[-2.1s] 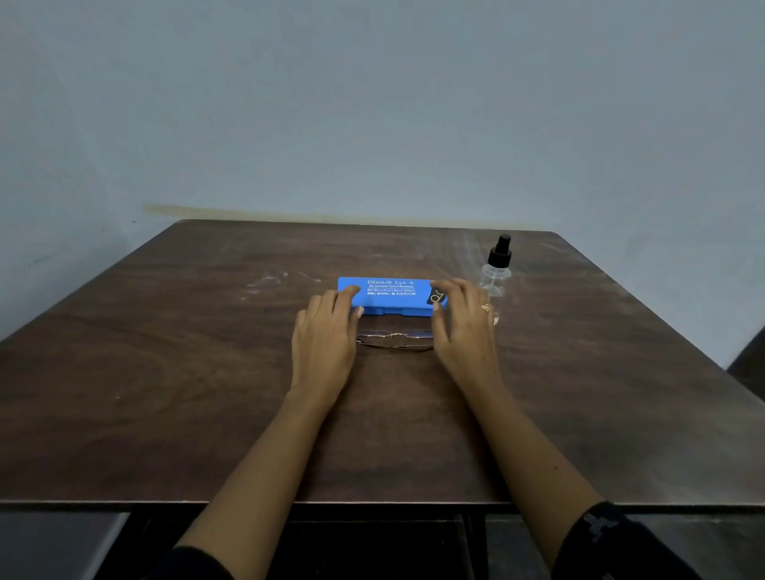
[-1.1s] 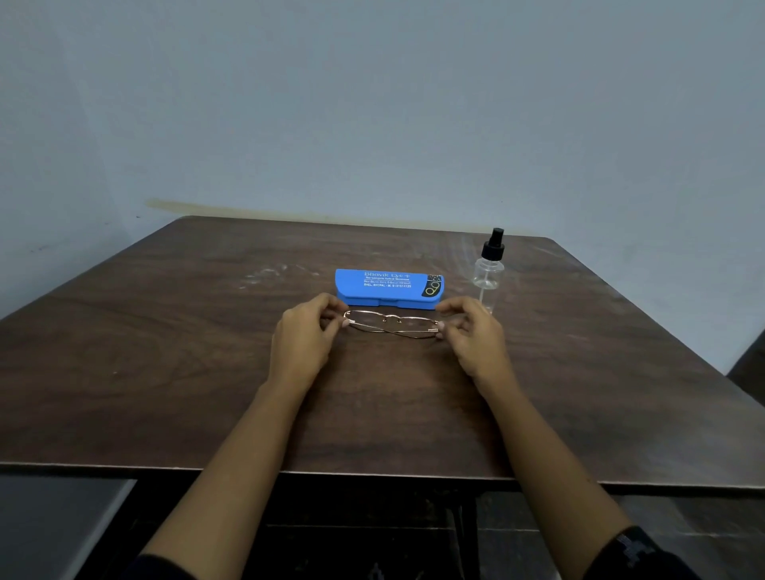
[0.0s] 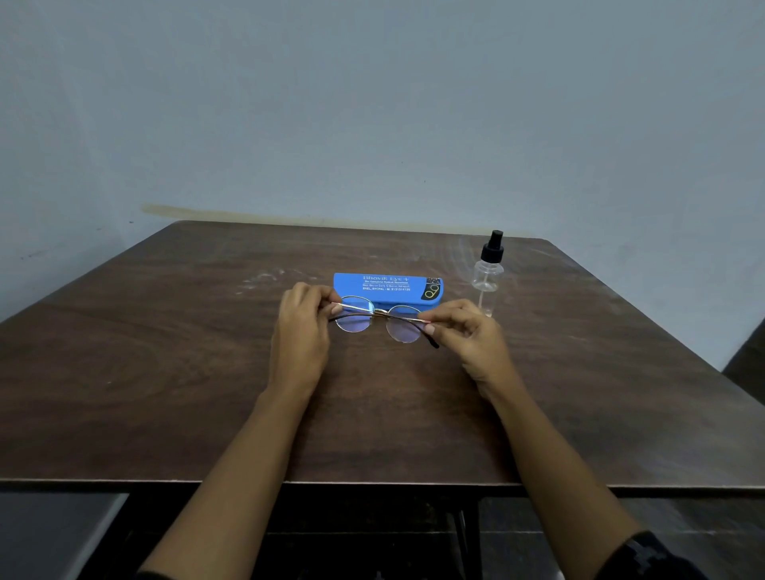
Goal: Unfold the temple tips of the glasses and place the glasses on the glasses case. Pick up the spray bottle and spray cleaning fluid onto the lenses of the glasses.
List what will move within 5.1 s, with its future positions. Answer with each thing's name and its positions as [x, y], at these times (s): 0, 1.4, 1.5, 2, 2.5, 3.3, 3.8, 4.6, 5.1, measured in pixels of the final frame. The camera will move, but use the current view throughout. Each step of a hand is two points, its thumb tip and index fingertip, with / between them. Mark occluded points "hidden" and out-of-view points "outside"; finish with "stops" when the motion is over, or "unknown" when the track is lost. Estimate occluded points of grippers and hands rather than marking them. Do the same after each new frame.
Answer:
thin metal-framed glasses: [380, 315] [397, 328] [397, 328] [395, 328] [395, 327] [398, 318] [395, 312] [394, 307] [392, 302]
clear spray bottle with black nozzle: [488, 274] [488, 274] [488, 274] [488, 274] [488, 274] [488, 274] [488, 274] [481, 277] [500, 297]
left hand: [329, 303]/[336, 304] [342, 312]/[346, 298] [343, 313]/[347, 299] [342, 311]/[346, 299] [341, 312]/[343, 299] [347, 310]/[353, 303] [343, 305]/[350, 301] [342, 301]/[348, 297] [339, 297]/[346, 292]
right hand: [425, 329]/[420, 312] [437, 324]/[432, 319] [439, 323]/[432, 317] [436, 324]/[427, 322] [440, 319]/[436, 319] [453, 308]/[451, 304] [449, 302]/[444, 292] [461, 283]/[499, 227] [481, 289]/[529, 233]

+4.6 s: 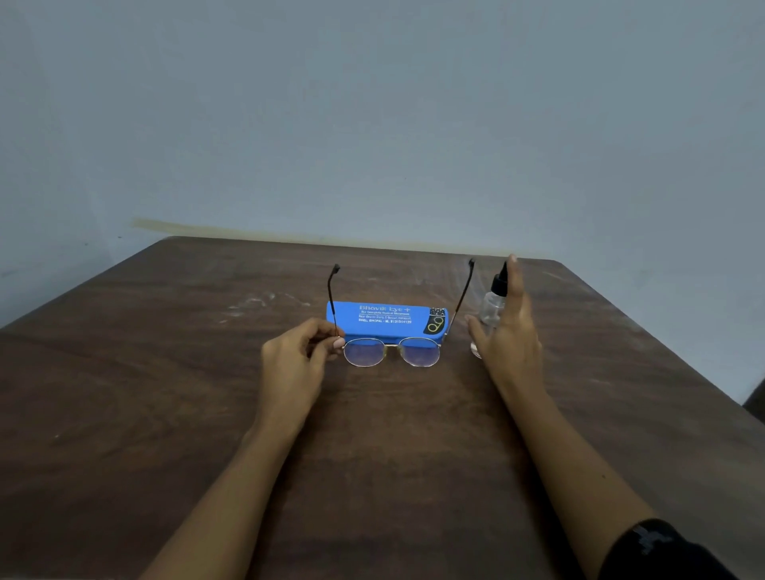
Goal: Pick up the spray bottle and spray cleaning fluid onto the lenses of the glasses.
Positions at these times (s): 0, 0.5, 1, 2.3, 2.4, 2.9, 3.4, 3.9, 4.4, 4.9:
thin metal-framed glasses: [392, 346] [390, 340] [383, 337] [372, 320] [374, 318] [374, 317] [375, 318] [374, 319] [379, 325] [365, 299]
clear spray bottle with black nozzle: [491, 311] [514, 338] [424, 374] [403, 364] [414, 371] [432, 376] [433, 376] [435, 377] [430, 370] [404, 377]
left hand: [334, 338]/[340, 333] [330, 333]/[338, 328] [326, 327]/[332, 325] [320, 315]/[324, 310] [319, 315]/[322, 309] [316, 315]/[320, 309] [317, 316]/[320, 309] [317, 314]/[320, 308] [320, 309]/[322, 306] [311, 308]/[312, 306]
right hand: [469, 317]/[512, 256] [493, 328]/[549, 266] [401, 365]/[419, 277] [385, 360]/[376, 286] [393, 364]/[389, 283] [408, 364]/[406, 306] [408, 363]/[409, 297] [413, 364]/[411, 304] [409, 356]/[412, 288] [382, 365]/[384, 293]

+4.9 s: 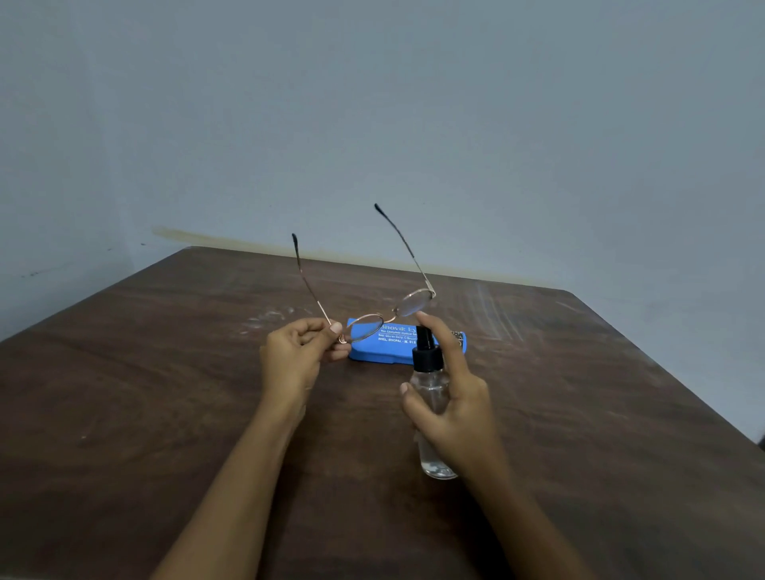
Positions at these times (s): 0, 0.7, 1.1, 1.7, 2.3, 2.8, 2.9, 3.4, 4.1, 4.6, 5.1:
thin metal-framed glasses: [390, 319] [369, 295] [378, 303] [388, 311] [394, 320] [397, 328] [397, 329] [397, 330] [396, 329] [401, 335] [403, 344]
clear spray bottle with black nozzle: [432, 398] [394, 376] [403, 388] [408, 394] [450, 372] [448, 378] [448, 377] [448, 381] [456, 360] [523, 333] [534, 350]
left hand: [336, 325]/[337, 323] [332, 332]/[339, 331] [337, 336]/[345, 337] [340, 340]/[347, 337] [346, 348]/[356, 348] [348, 351]/[359, 352] [348, 350]/[357, 349] [347, 353]/[358, 351] [347, 351]/[354, 349] [352, 350]/[359, 346] [355, 348]/[358, 334]
right hand: [408, 386]/[417, 314] [363, 363]/[362, 304] [373, 376]/[370, 316] [381, 379]/[375, 325] [428, 354]/[438, 292] [426, 359]/[431, 308] [428, 359]/[431, 303] [427, 362]/[431, 308] [445, 353]/[468, 287] [502, 329]/[546, 275] [515, 346]/[562, 294]

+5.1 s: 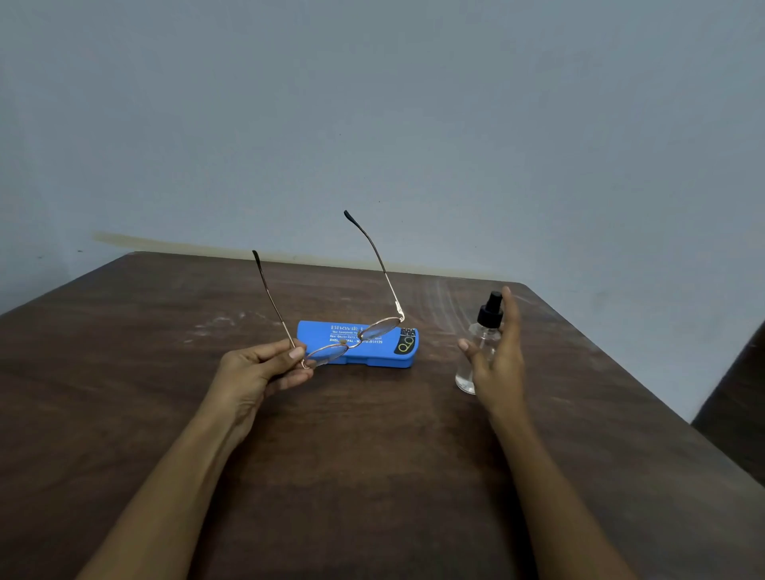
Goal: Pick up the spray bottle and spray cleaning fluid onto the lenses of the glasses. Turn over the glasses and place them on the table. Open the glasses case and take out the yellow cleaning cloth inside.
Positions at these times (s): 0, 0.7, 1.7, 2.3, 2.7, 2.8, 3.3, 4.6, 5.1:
thin metal-framed glasses: [353, 343] [362, 353] [359, 365] [356, 358] [354, 366] stops
blue glasses case: [357, 344] [357, 344] [357, 344] [357, 344] [357, 344] [357, 344] [357, 344] [352, 335] [350, 325]
left hand: [301, 350]/[305, 335] [305, 350]/[306, 329] [302, 374]/[310, 364] [288, 372]/[303, 357] [291, 368]/[303, 367] [291, 367]/[302, 368] [274, 353]/[282, 352] [323, 348]/[303, 305] [324, 325]/[298, 295]
right hand: [463, 339]/[503, 287] [421, 339]/[418, 320] [412, 370]/[406, 359] [406, 381]/[410, 371] [408, 383]/[418, 369] [409, 382]/[417, 370] [417, 368]/[419, 366] [389, 341]/[387, 315] [360, 335]/[354, 310]

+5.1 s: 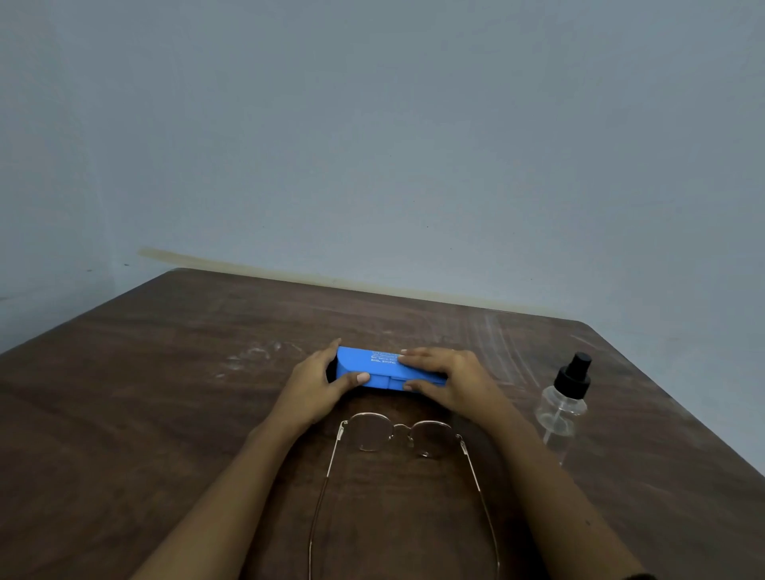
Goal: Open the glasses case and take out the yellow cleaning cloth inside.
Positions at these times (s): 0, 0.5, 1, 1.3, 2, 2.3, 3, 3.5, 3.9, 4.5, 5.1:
yellow cleaning cloth: hidden hidden hidden [394, 382] [394, 382] [394, 382] [394, 382] [394, 382] [395, 383] [397, 379] [412, 364]
left hand: [366, 370]/[339, 331] [365, 374]/[341, 335] [365, 374]/[348, 339] [361, 389]/[346, 334] [360, 399]/[343, 349] [360, 397]/[344, 351] [363, 397]/[343, 348] [362, 397]/[343, 349] [363, 398]/[343, 349] [364, 396]/[357, 350] [368, 385]/[361, 354]
right hand: [406, 383]/[400, 353] [409, 384]/[398, 362] [406, 380]/[407, 370] [405, 359]/[397, 341] [447, 335]/[453, 336] [453, 329]/[451, 327] [458, 368]/[462, 367] [449, 371]/[453, 374] [450, 369]/[449, 374] [438, 371]/[438, 359] [436, 348]/[432, 332]

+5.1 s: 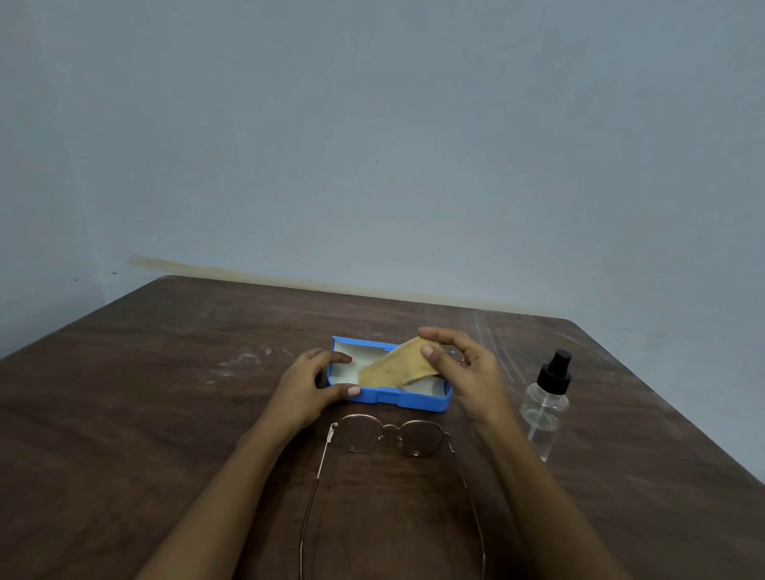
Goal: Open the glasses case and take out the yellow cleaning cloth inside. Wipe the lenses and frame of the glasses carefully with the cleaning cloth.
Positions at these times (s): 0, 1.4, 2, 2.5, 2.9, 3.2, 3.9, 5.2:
thin metal-framed glasses: [390, 428] [390, 428] [390, 428] [390, 428] [390, 428] [390, 428] [390, 428] [377, 413]
blue glasses case: [390, 378] [394, 396] stops
yellow cleaning cloth: [400, 365] [368, 349] [375, 355] [402, 368] [396, 370] [393, 369] [465, 388] [480, 422]
left hand: [358, 387]/[351, 356] [354, 325]/[353, 326] [351, 332]/[362, 332] [380, 340]/[390, 343] [380, 346]/[383, 343] [380, 343]/[382, 336] [322, 396]/[339, 386] [314, 408]/[316, 420]
right hand: [424, 348]/[419, 333] [398, 352]/[395, 332] [401, 350]/[382, 341] [400, 351]/[412, 326] [409, 349]/[402, 331] [399, 348]/[397, 337] [463, 368]/[461, 362] [485, 406]/[485, 394]

